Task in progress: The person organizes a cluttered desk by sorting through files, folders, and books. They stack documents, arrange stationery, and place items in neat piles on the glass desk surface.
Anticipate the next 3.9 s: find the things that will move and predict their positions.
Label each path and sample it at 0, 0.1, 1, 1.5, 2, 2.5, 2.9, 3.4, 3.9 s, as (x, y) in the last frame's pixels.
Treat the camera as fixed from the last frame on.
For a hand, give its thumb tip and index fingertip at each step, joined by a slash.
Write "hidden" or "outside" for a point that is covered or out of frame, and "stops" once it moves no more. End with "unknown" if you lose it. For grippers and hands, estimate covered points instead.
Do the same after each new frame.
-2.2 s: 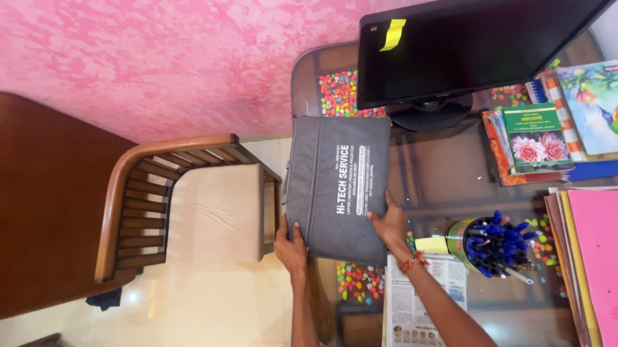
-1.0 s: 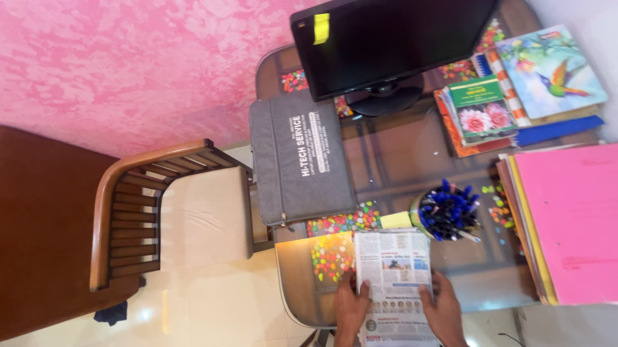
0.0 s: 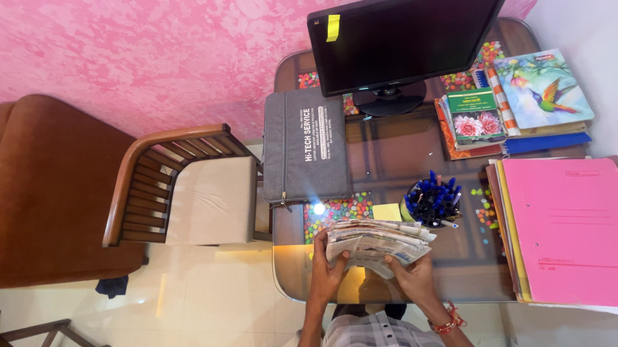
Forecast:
stack of folded newspapers: (378, 245) (377, 244) (362, 267) (357, 261) (326, 186) (307, 144) (304, 144) stops
left hand: (346, 252)/(331, 229) (345, 252)/(330, 229) (346, 269)/(327, 247) (340, 267)/(334, 255) (304, 197)/(294, 188) (281, 148)/(275, 137) (275, 146)/(262, 129) (273, 147)/(261, 129) (289, 181)/(288, 175)
right hand: (387, 256)/(399, 236) (384, 256)/(398, 232) (374, 276)/(376, 259) (373, 264)/(376, 246) (334, 200)/(349, 190) (311, 148)/(329, 131) (309, 149)/(328, 131) (303, 154)/(319, 134) (372, 234)/(366, 228)

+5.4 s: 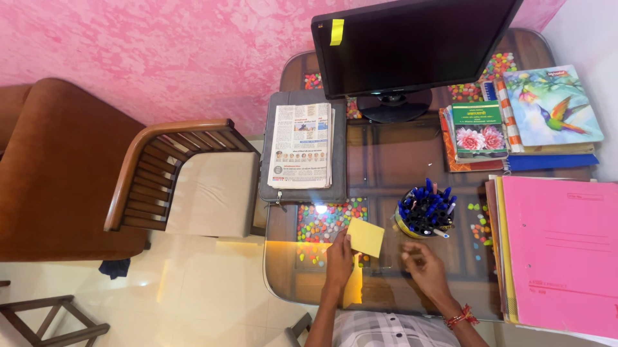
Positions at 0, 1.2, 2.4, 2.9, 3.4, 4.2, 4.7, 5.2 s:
yellow sticky note pad: (365, 237) (495, 179) (490, 140) stops
round holder full of blue pens: (424, 212) (424, 212) (422, 217) (385, 157) (373, 137) (362, 139) stops
left hand: (350, 235)/(354, 227) (384, 242)/(392, 241) (418, 239)/(404, 207) (380, 172)/(365, 145) (369, 149)/(352, 121) (355, 181)/(343, 152) (317, 111)/(303, 80) (324, 74)/(307, 45)
right hand: (405, 256)/(406, 243) (507, 190)/(522, 180) (442, 238)/(459, 203) (403, 174)/(420, 143) (382, 148)/(396, 126) (394, 190)/(401, 171) (412, 179)/(420, 161) (420, 192)/(429, 177)

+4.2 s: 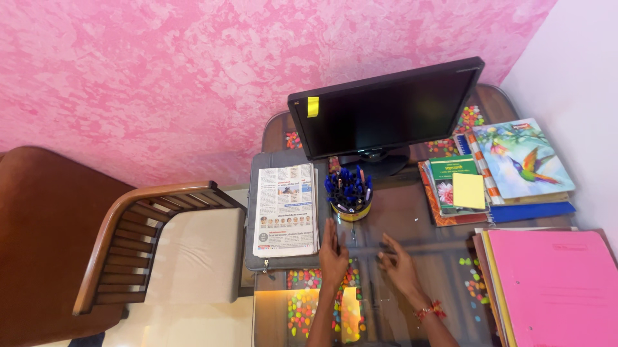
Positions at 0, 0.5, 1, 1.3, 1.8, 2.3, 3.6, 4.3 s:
black computer monitor: (384, 111) (384, 111) (375, 113) stops
left hand: (342, 248)/(327, 220) (297, 182)/(281, 154) (301, 146)/(283, 121) (299, 143)/(281, 119) (316, 187)/(294, 168) (373, 326)/(348, 293) outside/(361, 317) (357, 268)/(333, 237)
right hand: (381, 255)/(385, 234) (397, 245)/(402, 225) (406, 253)/(412, 237) (409, 260)/(415, 244) (408, 265)/(416, 247) (419, 330)/(423, 297) outside/(415, 324) (391, 272)/(403, 236)

